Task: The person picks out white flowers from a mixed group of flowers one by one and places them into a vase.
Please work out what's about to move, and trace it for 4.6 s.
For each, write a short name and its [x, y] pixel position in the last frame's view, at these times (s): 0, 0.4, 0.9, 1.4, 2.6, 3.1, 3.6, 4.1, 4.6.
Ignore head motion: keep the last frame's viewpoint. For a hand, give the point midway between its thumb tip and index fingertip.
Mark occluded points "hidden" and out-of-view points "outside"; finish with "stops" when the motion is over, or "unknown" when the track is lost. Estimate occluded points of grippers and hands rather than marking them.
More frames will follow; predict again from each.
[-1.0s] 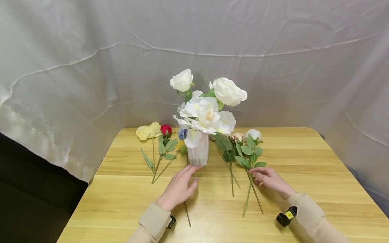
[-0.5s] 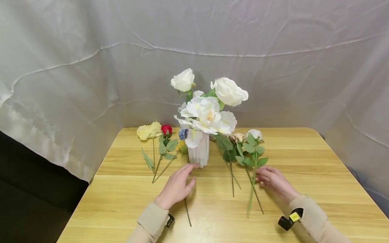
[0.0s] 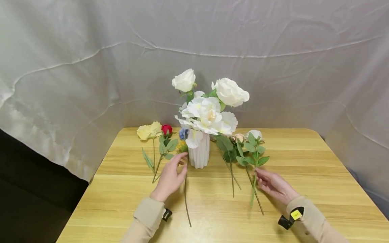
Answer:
white ribbed vase with white flowers: [199, 148] [199, 148] [200, 149] [200, 153] [212, 155] [214, 155] stops
white rose with leafy stem: [256, 154] [257, 153] [263, 143] [268, 136] [287, 109] [308, 100] [328, 98] [334, 99] [298, 91]
left hand: [188, 159] [190, 144] [193, 141] [195, 148] [206, 154] [208, 151] [206, 147] [198, 146] [200, 148]
right hand: [256, 170] [256, 171] [260, 168] [263, 162] [262, 136] [264, 124] [271, 119] [272, 116] [251, 116]

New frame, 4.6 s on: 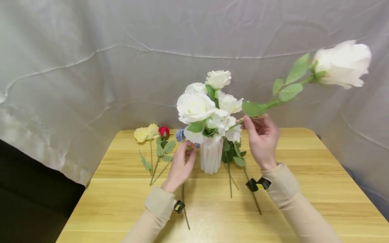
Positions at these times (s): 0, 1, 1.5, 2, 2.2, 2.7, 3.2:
white rose with leafy stem: [292, 90] [248, 104] [250, 108] [245, 105] [243, 105] [245, 103] [249, 102]
left hand: [197, 149] [197, 150] [197, 151] [197, 151] [197, 151] [220, 152] [215, 136]
right hand: [246, 116] [224, 131] [228, 130] [229, 124] [228, 125] [230, 124] [233, 123]

